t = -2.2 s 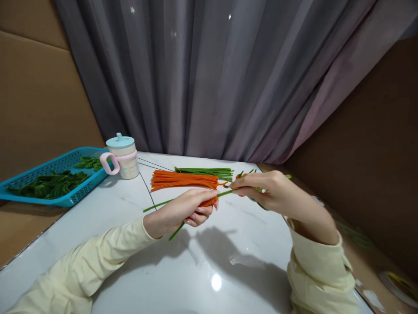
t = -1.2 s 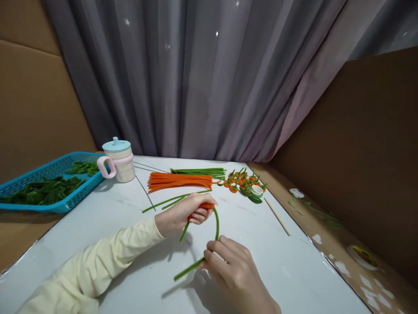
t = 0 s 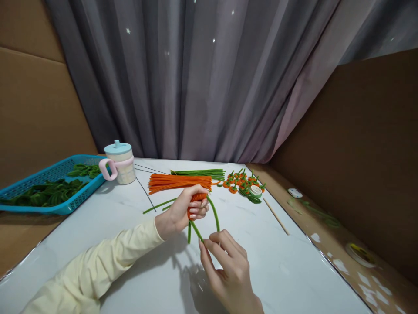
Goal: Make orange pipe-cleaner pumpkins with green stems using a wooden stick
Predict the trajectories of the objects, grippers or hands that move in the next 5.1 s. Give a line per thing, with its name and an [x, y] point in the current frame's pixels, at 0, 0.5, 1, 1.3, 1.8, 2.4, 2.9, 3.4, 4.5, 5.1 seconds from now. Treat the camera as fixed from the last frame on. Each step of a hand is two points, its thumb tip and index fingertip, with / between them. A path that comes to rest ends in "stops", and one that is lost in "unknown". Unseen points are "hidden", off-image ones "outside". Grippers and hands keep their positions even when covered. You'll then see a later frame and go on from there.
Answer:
orange pipe-cleaner coil on green stem: [197, 199] [198, 201] [208, 207] [213, 208] [217, 206] [221, 209] [220, 209] [221, 206] [224, 208] [224, 207]
left hand: [208, 192]/[197, 204] [209, 194]/[197, 205] [216, 190]/[220, 211] [223, 213]/[219, 220] [227, 207]/[223, 216] [230, 210]/[226, 216] [223, 214]/[221, 218] [228, 208]/[227, 215] [228, 204]/[231, 218] [231, 205]/[226, 220]
right hand: [206, 243]/[201, 253] [202, 243]/[196, 256] [218, 238]/[215, 250] [228, 240]/[225, 249] [226, 235]/[224, 250] [228, 240]/[228, 258] [234, 231]/[228, 238] [235, 230]/[231, 235] [236, 232]/[229, 232] [234, 231]/[228, 230]

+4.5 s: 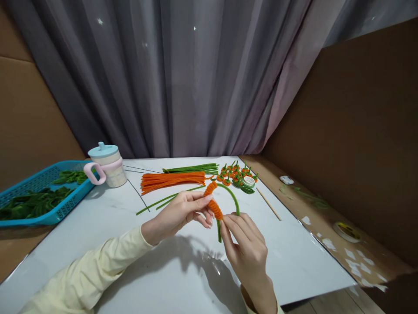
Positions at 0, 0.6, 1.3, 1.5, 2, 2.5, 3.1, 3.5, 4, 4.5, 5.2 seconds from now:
orange pipe-cleaner coil on green stem: [211, 201] [211, 200] [209, 200] [208, 200] [209, 202] [208, 202] [212, 212] [213, 214] [218, 211] [221, 211] [213, 217]
left hand: [214, 197]/[218, 210] [216, 197]/[213, 212] [215, 194]/[210, 208] [212, 193]/[208, 209] [214, 196]/[209, 211] [210, 192]/[205, 206] [213, 203]/[202, 214] [217, 211]/[207, 223] [222, 231]/[217, 223] [218, 224]/[218, 231] [224, 224]/[219, 225]
right hand: [224, 222]/[217, 223] [221, 222]/[215, 222] [218, 224]/[211, 220] [217, 224]/[209, 220] [218, 223]/[209, 219] [216, 225]/[211, 216] [219, 228]/[226, 204] [218, 223]/[222, 205] [223, 219]/[226, 207] [225, 219]/[227, 211] [228, 222]/[220, 216]

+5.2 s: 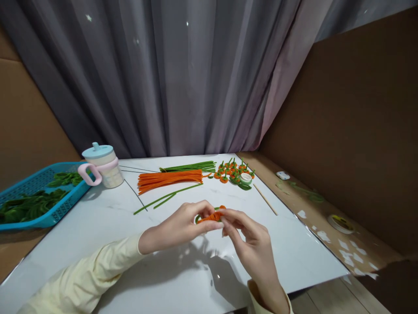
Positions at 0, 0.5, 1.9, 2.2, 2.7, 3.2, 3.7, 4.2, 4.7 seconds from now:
orange pipe-cleaner coil on green stem: [212, 216] [212, 219] [223, 224] [224, 223] [214, 237] [214, 235] [206, 216] [206, 219] [207, 209]
left hand: [222, 223]/[218, 223] [218, 210]/[213, 225] [200, 225]/[218, 227] [204, 231]/[220, 231] [218, 219]/[214, 233] [217, 213]/[212, 223] [209, 198]/[208, 214] [211, 209]/[203, 225] [207, 202]/[205, 213]
right hand: [226, 220]/[218, 215] [225, 221]/[228, 214] [234, 233]/[223, 224] [238, 235]/[218, 230] [224, 223]/[222, 226] [222, 214]/[221, 207] [216, 221]/[208, 215] [217, 224]/[213, 222] [224, 220]/[218, 211]

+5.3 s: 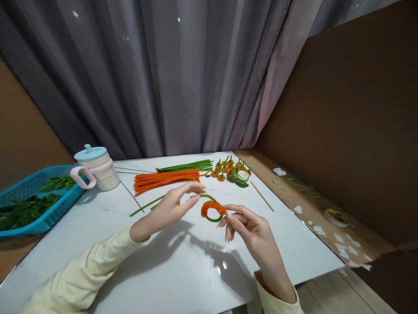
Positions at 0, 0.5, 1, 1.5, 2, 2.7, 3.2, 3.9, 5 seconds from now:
orange pipe-cleaner coil on green stem: [212, 208] [206, 218] [201, 225] [210, 216] [205, 215] [204, 219] [201, 226] [199, 208] [200, 230]
left hand: [201, 198]/[207, 194] [211, 207]/[211, 207] [212, 210]/[210, 211] [212, 211]/[208, 209] [209, 207]/[210, 209] [198, 212]/[217, 209] [198, 228]/[206, 234] [197, 206]/[201, 213] [203, 216]/[214, 212]
right hand: [228, 213]/[221, 209] [223, 213]/[217, 217] [210, 225]/[204, 221] [220, 218]/[215, 213] [216, 221]/[213, 219] [224, 218]/[221, 232] [217, 227]/[213, 237] [221, 224]/[220, 238] [206, 229]/[197, 234]

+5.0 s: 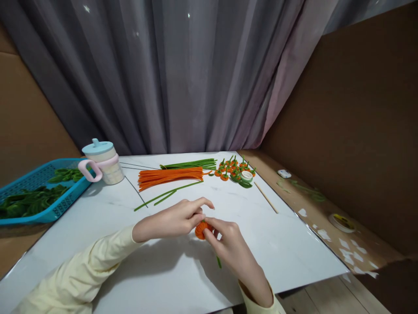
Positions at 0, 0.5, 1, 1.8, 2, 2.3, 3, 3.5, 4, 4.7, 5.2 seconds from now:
orange pipe-cleaner coil on green stem: [202, 229] [203, 237] [207, 233] [209, 224] [208, 224] [209, 226] [207, 229] [195, 212] [197, 219] stops
left hand: [205, 215]/[216, 212] [190, 218]/[216, 214] [203, 222]/[210, 227] [203, 219]/[204, 227] [195, 217]/[204, 225] [189, 219]/[205, 226] [192, 226]/[201, 224] [193, 216]/[200, 209] [193, 215]/[198, 215] [190, 210]/[198, 205] [195, 211]/[198, 215]
right hand: [207, 228]/[199, 233] [212, 238]/[205, 249] [212, 233]/[202, 235] [213, 223]/[206, 228] [213, 223]/[205, 228] [213, 226]/[206, 231] [215, 228]/[214, 236] [199, 215]/[199, 220] [199, 218]/[200, 224] [198, 219]/[203, 229] [198, 218]/[203, 228]

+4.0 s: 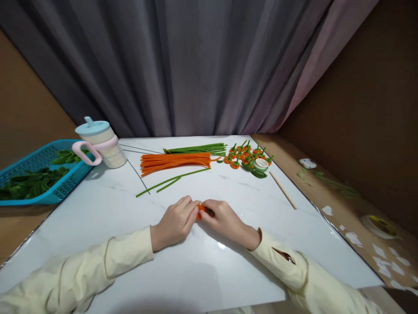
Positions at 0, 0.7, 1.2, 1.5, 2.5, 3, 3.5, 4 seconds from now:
orange pipe-cleaner coil on green stem: [200, 212] [196, 213] [198, 213] [195, 206] [195, 202] [193, 210] [190, 204] [189, 204]
left hand: [195, 209]/[202, 207] [192, 204]/[202, 197] [198, 205]/[202, 208] [201, 200]/[201, 205] [198, 201]/[199, 201] [191, 210]/[194, 207] [192, 202]/[195, 204] [192, 203]/[196, 204]
right hand: [202, 211]/[204, 218] [202, 213]/[207, 225] [202, 212]/[207, 224] [199, 208]/[201, 215] [203, 205]/[206, 212] [198, 211]/[204, 215] [205, 209]/[203, 212] [196, 206]/[200, 212]

